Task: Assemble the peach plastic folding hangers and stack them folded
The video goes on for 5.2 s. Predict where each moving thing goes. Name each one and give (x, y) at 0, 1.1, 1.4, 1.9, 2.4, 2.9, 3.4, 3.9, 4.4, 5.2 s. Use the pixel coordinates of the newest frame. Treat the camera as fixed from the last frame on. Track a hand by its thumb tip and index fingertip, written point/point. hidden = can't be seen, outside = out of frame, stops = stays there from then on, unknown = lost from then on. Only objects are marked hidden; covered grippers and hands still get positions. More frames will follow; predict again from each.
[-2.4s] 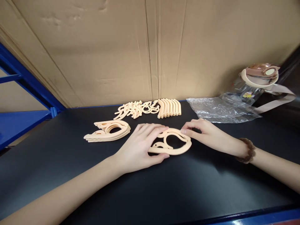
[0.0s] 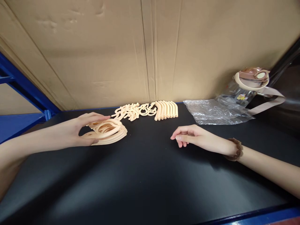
left hand: (104, 135)/(109, 118) (104, 134)/(113, 120) (101, 139)/(112, 122) (103, 140)/(113, 120) (104, 141)/(111, 118) (105, 140)/(112, 118) (105, 140)/(111, 118) (106, 140)/(112, 118) (106, 140)/(111, 117) (105, 108)/(106, 106)

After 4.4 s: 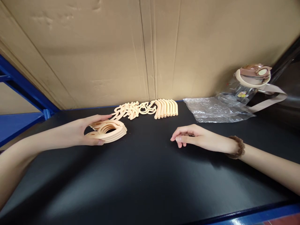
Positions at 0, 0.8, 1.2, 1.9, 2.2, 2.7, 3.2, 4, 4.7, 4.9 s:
pair of small peach hanger clips: hidden hidden hidden (130, 113) (132, 113) (130, 118) (130, 118) (161, 148) (163, 137) (162, 137)
left hand: (105, 139)/(110, 116) (103, 106)/(104, 104) (124, 107)/(121, 108) (132, 111)/(125, 111) (133, 107)/(126, 108) (128, 113)/(121, 115) (133, 112)/(124, 114) (180, 140)/(174, 141) (157, 141)/(159, 141) (156, 141)/(159, 141)
right hand: (176, 139)/(173, 143) (176, 139)/(172, 143) (175, 140)/(172, 144) (177, 140)/(173, 144) (177, 139)/(173, 144) (177, 140)/(173, 144) (177, 140)/(174, 144) (176, 141)/(169, 129) (173, 137)/(175, 138) (172, 136)/(175, 137)

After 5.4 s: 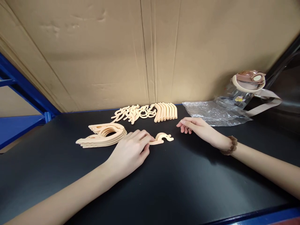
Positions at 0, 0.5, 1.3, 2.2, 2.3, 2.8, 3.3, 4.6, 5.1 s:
pair of small peach hanger clips: (159, 139) (160, 137) (159, 135) (163, 139) (163, 140) (165, 141) (167, 147) (160, 147) (163, 146)
curved peach hanger arm: hidden hidden (177, 112) (180, 112) (181, 111) (171, 118) (160, 135) (164, 136) (164, 136)
curved peach hanger arm: hidden hidden (179, 111) (183, 110) (183, 111) (173, 115) (159, 132) (164, 133) (164, 133)
left hand: (147, 143)/(154, 142) (152, 148)/(162, 144) (151, 147)/(162, 141) (153, 152)/(166, 146) (153, 152)/(166, 147) (155, 155)/(168, 149) (157, 158)/(169, 155) (141, 115)/(140, 118) (142, 116)/(140, 118)
right hand: (182, 122)/(178, 129) (177, 121)/(175, 123) (174, 111)/(179, 108) (179, 108)/(181, 105) (178, 109)/(181, 104) (173, 118)/(171, 109) (163, 135)/(167, 131) (173, 146)/(171, 144) (173, 145)/(174, 144)

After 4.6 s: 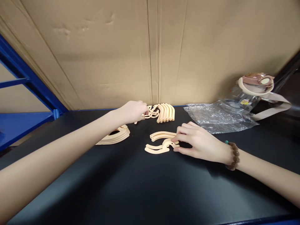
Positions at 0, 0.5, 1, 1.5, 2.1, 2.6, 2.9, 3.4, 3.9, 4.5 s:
curved peach hanger arm: (164, 136) (164, 136) (164, 136) (164, 136) (164, 136) (164, 136) (167, 137) (168, 136) (168, 130) (157, 132)
peach hanger hook: hidden (150, 111) (149, 108) (165, 134) (164, 140) (169, 151) (175, 131) (180, 123) (185, 115) (182, 121)
left hand: (145, 115)/(144, 118) (145, 116)/(144, 118) (146, 118)/(145, 120) (157, 131)/(157, 134) (158, 135)/(156, 138) (160, 145)/(160, 144) (158, 140)/(155, 135) (157, 139)/(151, 139) (152, 132)/(149, 134) (148, 120)/(148, 121)
right hand: (175, 147)/(174, 145) (175, 146)/(176, 145) (176, 148)/(173, 145) (182, 133)/(175, 123) (178, 151)/(162, 146) (175, 182)/(160, 153) (176, 155)/(172, 138) (176, 138)/(173, 129) (180, 129)/(177, 116) (178, 136)/(173, 125)

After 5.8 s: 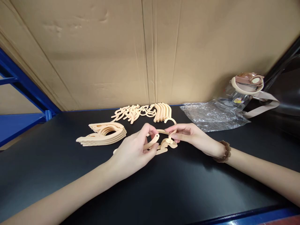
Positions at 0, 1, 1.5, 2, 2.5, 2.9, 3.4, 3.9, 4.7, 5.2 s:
left hand: (157, 143)/(155, 139) (163, 150)/(162, 148) (165, 156)/(162, 152) (164, 156)/(163, 155) (163, 154)/(162, 153) (164, 155)/(160, 153) (162, 152)/(158, 151) (162, 151)/(158, 151) (162, 150)/(159, 148) (160, 147)/(161, 142)
right hand: (171, 137)/(165, 132) (172, 144)/(170, 143) (173, 139)/(171, 139) (173, 144)/(172, 146) (172, 143)/(170, 145) (171, 141)/(170, 143) (170, 139)/(169, 142) (169, 138)/(168, 142) (172, 134)/(164, 134) (171, 135)/(165, 131)

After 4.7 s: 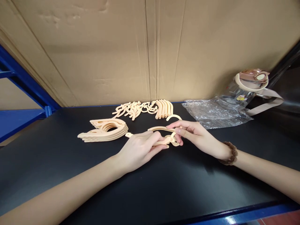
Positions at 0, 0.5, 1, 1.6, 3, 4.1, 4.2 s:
curved peach hanger arm: (151, 142) (153, 141) (150, 133) (149, 134) (141, 145) stops
curved peach hanger arm: (163, 128) (163, 128) (168, 129) (171, 133) (170, 132) (170, 137) (170, 137)
peach hanger hook: (178, 124) (178, 124) (163, 122) (156, 114) stops
left hand: (165, 146)/(163, 144) (164, 143)/(164, 138) (160, 130)/(161, 124) (160, 131)/(155, 114) (157, 124)/(162, 132) (160, 129)/(161, 133) (160, 128)/(162, 131)
right hand: (176, 130)/(167, 130) (175, 131)/(169, 127) (175, 131)/(169, 124) (185, 125)/(174, 123) (173, 135)/(170, 131) (175, 139)/(174, 137) (174, 139)/(175, 138)

